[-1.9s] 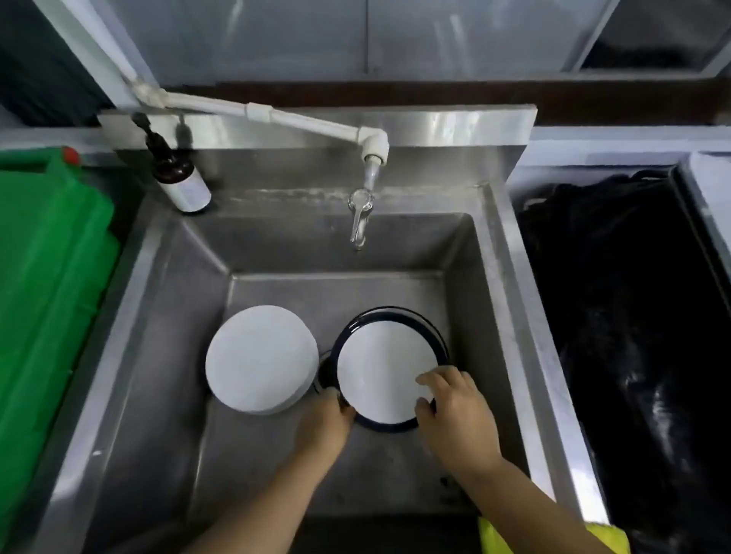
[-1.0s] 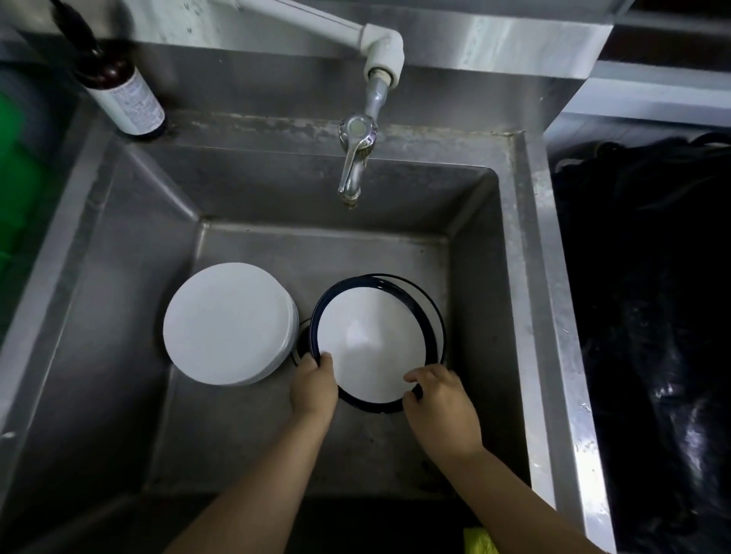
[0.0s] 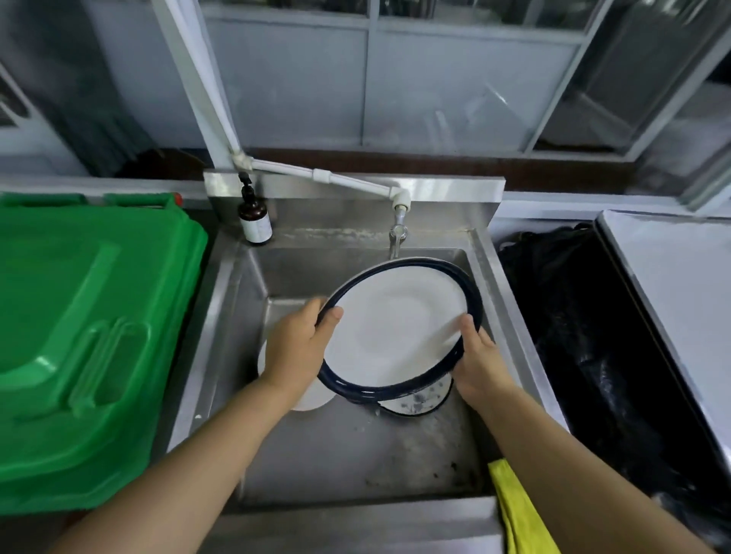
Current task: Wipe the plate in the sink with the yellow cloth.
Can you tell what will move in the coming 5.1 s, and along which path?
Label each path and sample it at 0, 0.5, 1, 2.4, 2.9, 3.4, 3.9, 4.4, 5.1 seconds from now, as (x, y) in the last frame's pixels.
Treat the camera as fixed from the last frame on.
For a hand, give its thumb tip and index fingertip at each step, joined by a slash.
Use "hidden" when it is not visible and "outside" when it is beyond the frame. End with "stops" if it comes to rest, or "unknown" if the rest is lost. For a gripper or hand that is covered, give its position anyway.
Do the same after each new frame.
white plate with dark blue rim: (397, 329) (410, 305) (456, 350) (457, 337) (363, 253) (355, 217) (404, 190) (428, 201) (386, 169)
yellow cloth with black backing: (521, 512) (521, 512) (521, 512) (480, 311) (416, 264) (457, 225) (435, 218) (419, 215) (399, 231)
left hand: (336, 306)/(327, 326) (329, 318)/(318, 347) (385, 340)/(392, 366) (368, 332)/(380, 366) (259, 235)/(277, 261) (256, 186)/(277, 209) (295, 157)/(310, 179) (300, 157)/(323, 162) (245, 128)/(280, 151)
right hand: (460, 315)/(448, 318) (503, 301)/(496, 298) (550, 398)/(542, 389) (461, 329)/(449, 303) (314, 287)/(300, 235) (380, 215)/(366, 175) (378, 222)/(341, 171) (363, 224)/(329, 166) (330, 287)/(280, 224)

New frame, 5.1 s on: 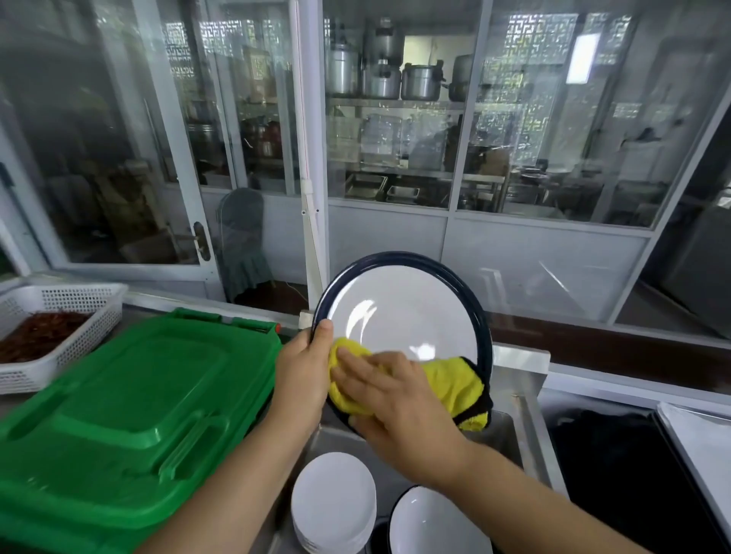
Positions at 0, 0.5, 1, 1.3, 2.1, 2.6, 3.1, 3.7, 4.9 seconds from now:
white plate with dark blue rim: (401, 346) (394, 332) (407, 321) (409, 287) (414, 302) (409, 309) (414, 305) (413, 323) (395, 322)
yellow cloth with black backing: (423, 385) (466, 406) (489, 396) (477, 383) (495, 385) (495, 383) (479, 400) (503, 380) (458, 399)
left hand: (328, 317)/(344, 329) (320, 312)/(331, 335) (339, 269)/(346, 286) (370, 321)/(368, 294) (370, 322)/(366, 306) (342, 321)/(358, 315) (380, 342)/(397, 344) (342, 302)/(361, 304) (353, 349)/(384, 351)
right hand: (353, 413)/(333, 370) (396, 418)/(382, 382) (426, 400)/(410, 388) (405, 371)/(392, 354) (420, 383)/(403, 374) (428, 389)/(412, 379) (397, 384)/(377, 364) (436, 397)/(419, 390) (383, 392)/(364, 372)

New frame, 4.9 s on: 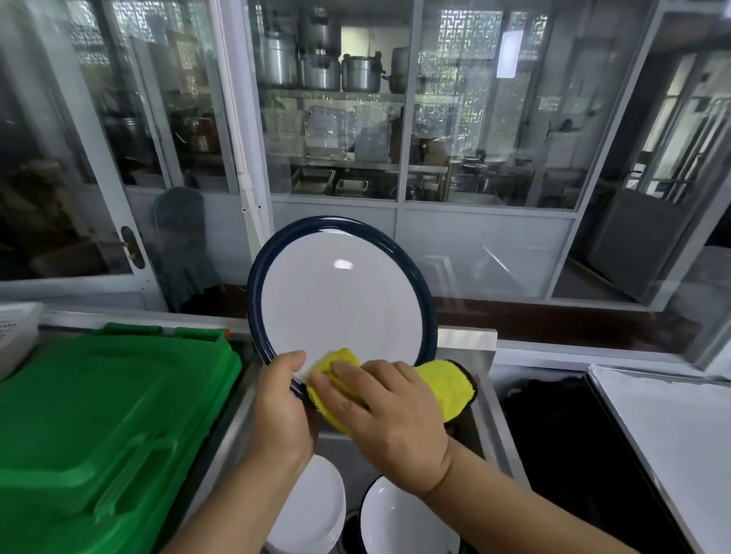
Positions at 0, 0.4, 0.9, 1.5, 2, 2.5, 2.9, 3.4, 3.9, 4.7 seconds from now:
white plate with dark blue rim: (342, 316) (342, 336) (358, 350) (363, 351) (346, 330) (363, 339) (364, 357) (369, 388) (386, 378) (380, 378)
yellow cloth with black backing: (409, 386) (437, 345) (393, 362) (451, 292) (398, 406) (448, 382) (463, 378) (457, 336) (439, 342) (430, 338)
left hand: (300, 349)/(332, 347) (283, 348)/(310, 337) (281, 333)/(324, 329) (299, 355)/(319, 343) (286, 330)/(307, 321) (310, 334)/(323, 328) (372, 426)/(371, 381) (364, 382)/(351, 371) (371, 358)/(364, 338) (369, 357)/(363, 331)
right hand: (334, 389)/(312, 371) (390, 353)/(383, 328) (324, 389)/(299, 362) (394, 278)/(381, 242) (326, 436)/(311, 382) (404, 380)/(382, 373) (407, 395)/(380, 386) (430, 351)/(448, 298) (383, 349)/(364, 319) (403, 297)/(399, 265)

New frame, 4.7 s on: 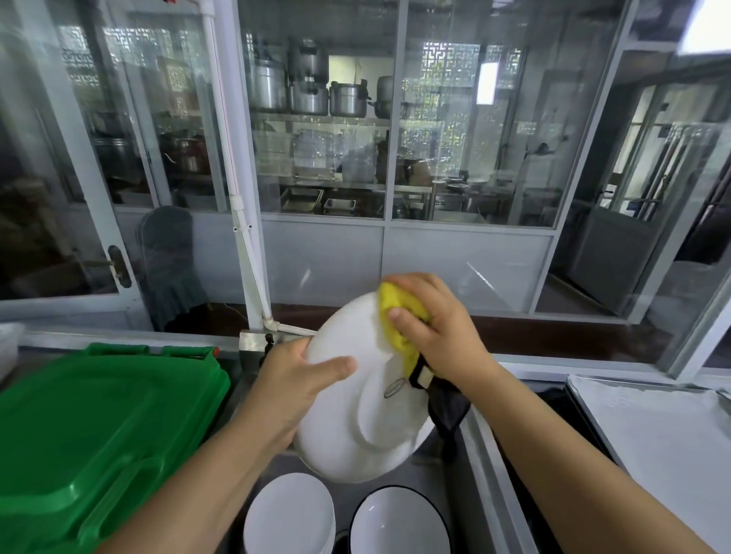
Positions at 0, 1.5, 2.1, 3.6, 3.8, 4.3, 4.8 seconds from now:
white plate with dark blue rim: (368, 386) (356, 343) (358, 338) (359, 364) (355, 366) (347, 316) (344, 308)
yellow cloth with black backing: (413, 348) (424, 376) (412, 364) (405, 321) (420, 337) (386, 416) (398, 400)
left hand: (357, 366)/(351, 342) (301, 339)/(304, 318) (317, 330)/(303, 307) (319, 354)/(311, 326) (317, 356)/(305, 326) (301, 319)/(308, 310) (299, 310)/(304, 302)
right hand: (388, 310)/(383, 281) (419, 373)/(429, 350) (358, 354)/(349, 343) (386, 307)/(379, 284) (412, 299)/(403, 272) (369, 396)/(362, 366) (386, 384)/(358, 362)

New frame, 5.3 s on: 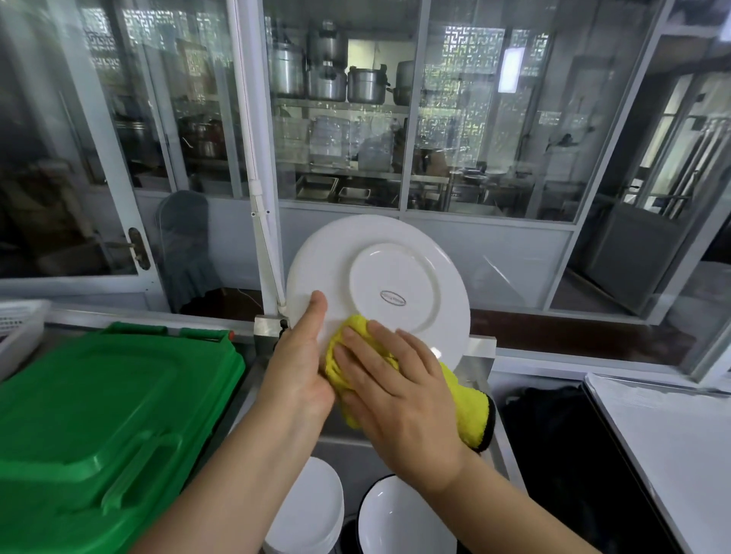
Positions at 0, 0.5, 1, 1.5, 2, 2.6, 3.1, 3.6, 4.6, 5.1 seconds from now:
white plate with dark blue rim: (378, 304) (379, 316) (366, 309) (376, 340) (345, 345) (336, 368) (413, 371) (631, 429) (692, 446) (696, 453)
yellow cloth with black backing: (417, 386) (422, 391) (458, 345) (443, 346) (440, 364) (383, 340) (502, 429) outside outside outside
left hand: (324, 290)/(350, 302) (326, 311)/(345, 320) (314, 312)/(321, 302) (334, 333)/(331, 318) (305, 350)/(299, 329) (283, 360)/(292, 342) (372, 360)/(374, 346) (677, 428)/(654, 423) (717, 481)/outside outside
right hand: (346, 371)/(341, 345) (373, 378)/(371, 347) (465, 320)/(462, 292) (384, 334)/(380, 312) (388, 347)/(382, 325) (376, 278)/(370, 260) (521, 373)/(506, 369) outside outside outside

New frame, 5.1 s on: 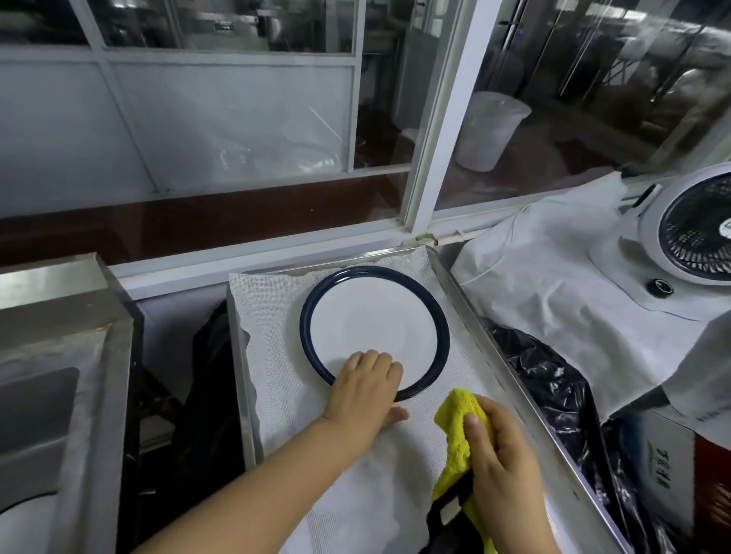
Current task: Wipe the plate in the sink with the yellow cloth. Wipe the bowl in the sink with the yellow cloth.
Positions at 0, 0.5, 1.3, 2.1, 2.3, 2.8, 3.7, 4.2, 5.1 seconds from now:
yellow cloth with black backing: (458, 468) (378, 391) (431, 402) outside outside outside outside hidden hidden
white floral bowl with thin black rim: (27, 527) (27, 527) (27, 527) (27, 527) (27, 527) outside outside outside hidden
left hand: (407, 446)/(387, 399) (319, 374)/(322, 364) (307, 392)/(312, 383) outside outside outside outside unknown
right hand: (464, 416)/(458, 405) (340, 377)/(352, 340) (415, 407)/(384, 379) outside outside outside outside unknown

